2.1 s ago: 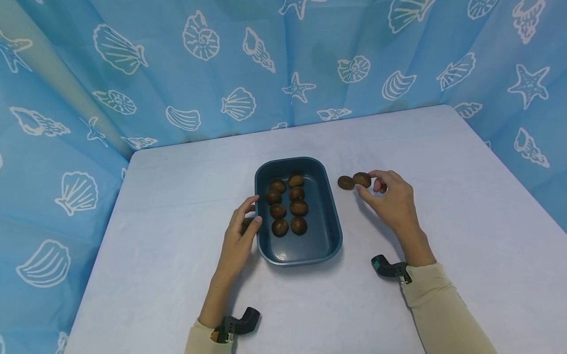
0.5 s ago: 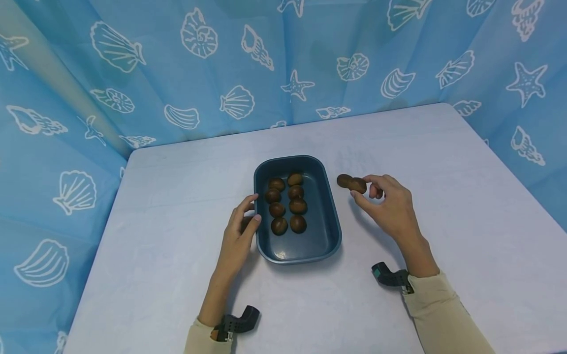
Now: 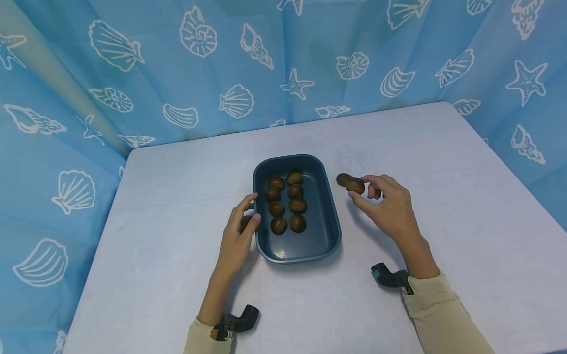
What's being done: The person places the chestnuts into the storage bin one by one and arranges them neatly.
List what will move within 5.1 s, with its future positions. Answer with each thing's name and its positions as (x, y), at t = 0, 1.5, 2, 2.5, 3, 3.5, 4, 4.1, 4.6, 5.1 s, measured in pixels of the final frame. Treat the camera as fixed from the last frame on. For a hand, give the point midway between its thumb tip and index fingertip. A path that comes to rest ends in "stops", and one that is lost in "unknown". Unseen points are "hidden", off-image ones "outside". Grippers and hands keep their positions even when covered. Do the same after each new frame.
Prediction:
brown chestnut: (355, 186) (348, 190) (345, 191) (343, 194) (338, 196) (336, 199) (327, 205) (327, 205) (322, 209) (315, 214)
right hand: (357, 189) (351, 193) (350, 195) (346, 197) (342, 200) (340, 202) (332, 208) (332, 208) (327, 212) (320, 219)

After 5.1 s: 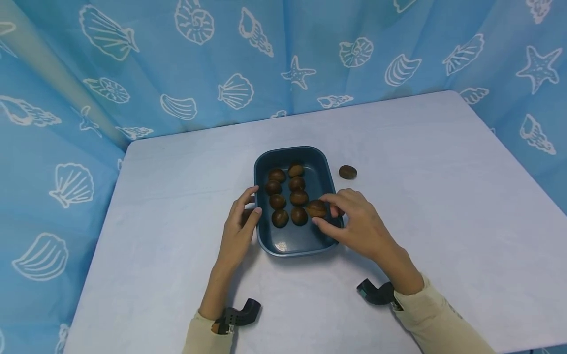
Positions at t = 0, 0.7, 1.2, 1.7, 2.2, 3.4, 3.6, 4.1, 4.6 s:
brown chestnut: (316, 208) (296, 219) (284, 230) (280, 233) (278, 238) stops
right hand: (322, 213) (301, 223) (288, 230) (283, 232) (282, 236) (322, 174) (335, 166) (349, 162) (350, 169)

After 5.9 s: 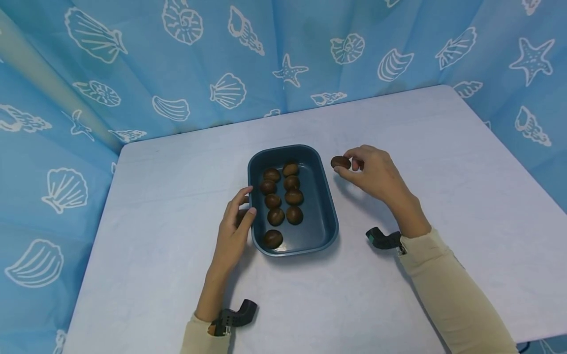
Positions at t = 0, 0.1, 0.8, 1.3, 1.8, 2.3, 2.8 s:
brown chestnut: (340, 163) (339, 163) (324, 173) (308, 189) (298, 208) (295, 221) (296, 229)
right hand: (344, 167) (342, 167) (325, 175) (312, 192) (303, 212) (299, 224) (300, 231)

